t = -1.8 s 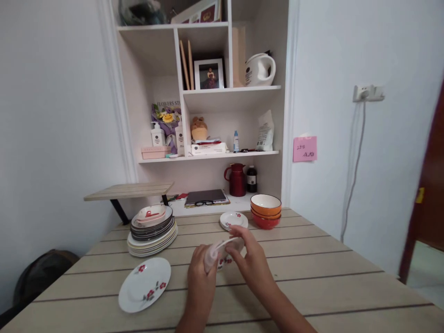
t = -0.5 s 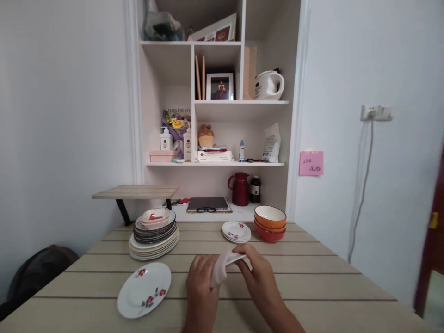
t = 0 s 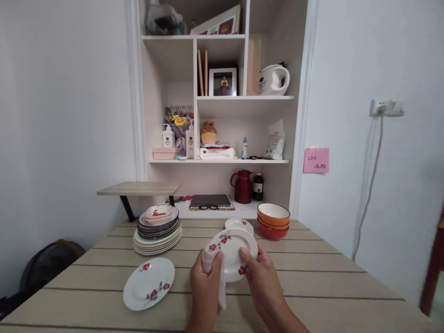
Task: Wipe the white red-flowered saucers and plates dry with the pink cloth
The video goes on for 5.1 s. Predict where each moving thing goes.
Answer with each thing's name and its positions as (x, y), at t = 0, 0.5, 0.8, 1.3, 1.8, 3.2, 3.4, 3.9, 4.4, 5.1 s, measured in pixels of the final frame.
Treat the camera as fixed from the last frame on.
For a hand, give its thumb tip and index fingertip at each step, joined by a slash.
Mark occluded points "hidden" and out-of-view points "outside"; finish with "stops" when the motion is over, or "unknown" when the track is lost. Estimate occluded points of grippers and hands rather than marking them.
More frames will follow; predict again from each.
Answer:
pink cloth: (215, 270) (217, 262) (221, 264) (214, 270) (226, 265) (211, 258) (214, 269) (219, 264) (212, 264) (213, 263)
left hand: (222, 252)/(217, 251) (220, 259)/(219, 258) (218, 260)/(221, 260) (222, 252)/(219, 255) (216, 262)/(222, 261) (219, 255)/(216, 258) (219, 251)/(217, 253) (216, 260)/(217, 265) (221, 253)/(214, 251) (221, 255)/(216, 258)
right hand: (242, 248)/(242, 240) (240, 255)/(238, 242) (238, 259)/(235, 261) (238, 252)/(236, 242) (247, 261)/(235, 252) (239, 255)/(238, 254) (242, 251)/(240, 242) (243, 255)/(242, 251) (239, 253)/(236, 236) (241, 249)/(239, 244)

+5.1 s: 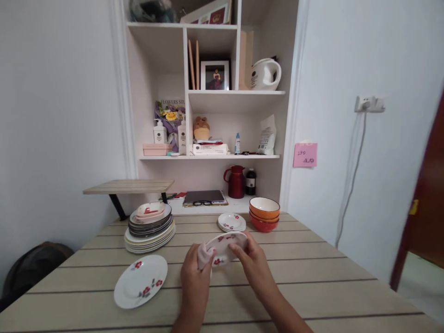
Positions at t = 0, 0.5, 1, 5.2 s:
pink cloth: (205, 257) (206, 275) (200, 264) (216, 277)
white red-flowered saucer: (225, 248) (223, 262) (238, 230) (231, 217)
white red-flowered saucer: (141, 281) (141, 281) (141, 281) (198, 233)
left hand: (213, 250)/(208, 253) (209, 247)/(211, 254) (202, 247)/(203, 252) (224, 259)/(225, 254)
right hand: (232, 242)/(230, 238) (231, 247)/(229, 251) (243, 230)/(243, 231) (202, 235)/(205, 219)

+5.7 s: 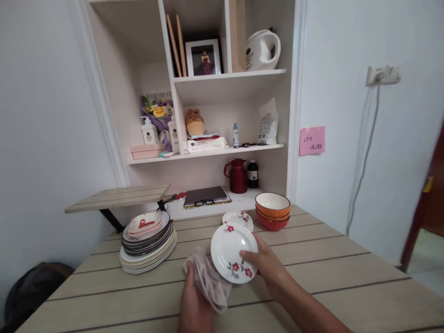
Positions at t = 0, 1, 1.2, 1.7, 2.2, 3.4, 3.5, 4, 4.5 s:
pink cloth: (209, 280) (219, 314) (230, 320) (234, 314) (243, 286) (196, 261) (211, 262) (217, 273) (209, 295)
white red-flowered saucer: (234, 253) (226, 271) (231, 269) (248, 247) (254, 239) (243, 254) (242, 259) (236, 267) (231, 282)
left hand: (197, 258)/(209, 251) (209, 268)/(204, 265) (204, 262)/(206, 268) (222, 284)/(218, 279) (244, 311)/(247, 299) (196, 261)/(187, 265) (205, 262)/(194, 260) (218, 278)/(213, 259) (201, 278)/(191, 263)
right hand: (241, 254)/(240, 235) (234, 273)/(226, 248) (240, 262)/(235, 242) (254, 246)/(255, 233) (259, 238)/(259, 227) (250, 250)/(248, 238) (248, 254)/(245, 241) (243, 261)/(239, 247) (238, 274)/(232, 255)

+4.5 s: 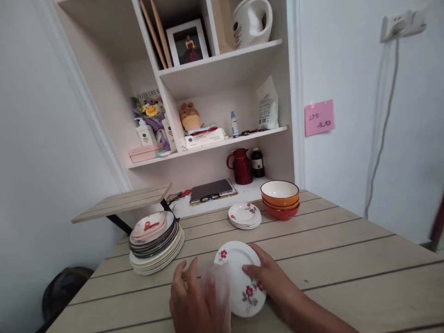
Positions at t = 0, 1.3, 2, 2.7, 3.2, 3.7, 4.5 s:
pink cloth: (218, 294) hidden hidden (221, 269) (222, 265) (217, 272) (226, 285)
white red-flowered saucer: (240, 278) (234, 264) (235, 264) (241, 260) (245, 257) (238, 271) (243, 267)
right hand: (246, 270)/(239, 251) (243, 257)/(234, 242) (243, 264)/(230, 244) (248, 251)/(240, 242) (249, 248)/(243, 241) (244, 258)/(237, 248) (245, 267)/(237, 258)

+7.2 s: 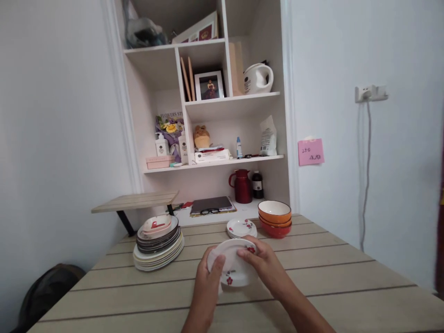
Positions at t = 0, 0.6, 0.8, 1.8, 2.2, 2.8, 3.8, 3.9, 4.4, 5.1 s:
pink cloth: (216, 264) (216, 263) (210, 262) (211, 259) (210, 257) (220, 268) (210, 255) (211, 255) (223, 256) (224, 259)
left hand: (224, 255)/(223, 251) (222, 253)/(218, 245) (218, 253)/(212, 245) (220, 251)/(215, 244) (219, 252)/(215, 245) (231, 263)/(229, 255) (219, 254)/(215, 247) (220, 254)/(214, 245) (221, 262)/(221, 241) (230, 265)/(226, 246)
right hand: (238, 252)/(238, 253) (240, 245)/(238, 235) (235, 249)/(235, 235) (240, 246)/(237, 237) (239, 245)/(236, 237) (234, 257)/(234, 261) (237, 246)/(234, 237) (233, 252)/(233, 239) (239, 250)/(240, 247) (242, 255)/(234, 254)

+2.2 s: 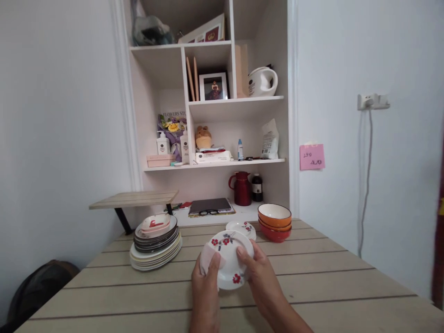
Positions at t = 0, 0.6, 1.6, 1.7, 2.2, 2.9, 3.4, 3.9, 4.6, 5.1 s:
pink cloth: (209, 258) (219, 270) (209, 256) (209, 256) (223, 257) (224, 260) (213, 265) (211, 256) (224, 260) (221, 257)
white red-flowered saucer: (229, 260) (233, 263) (228, 261) (227, 262) (238, 260) (235, 258) (231, 266) (232, 258) (241, 253) (238, 258)
left hand: (219, 253)/(214, 246) (231, 265)/(228, 257) (219, 255)/(214, 248) (219, 256)/(213, 247) (220, 264)/(221, 243) (229, 267)/(226, 248) (218, 255)/(217, 252) (221, 256)/(215, 247) (231, 273)/(221, 247) (219, 264)/(213, 259)
right hand: (239, 248)/(236, 239) (234, 259)/(234, 263) (237, 248)/(234, 239) (232, 254)/(233, 241) (239, 253)/(240, 249) (242, 258)/(234, 256) (234, 257)/(234, 255) (239, 250)/(237, 238) (244, 254)/(239, 255) (243, 257)/(234, 241)

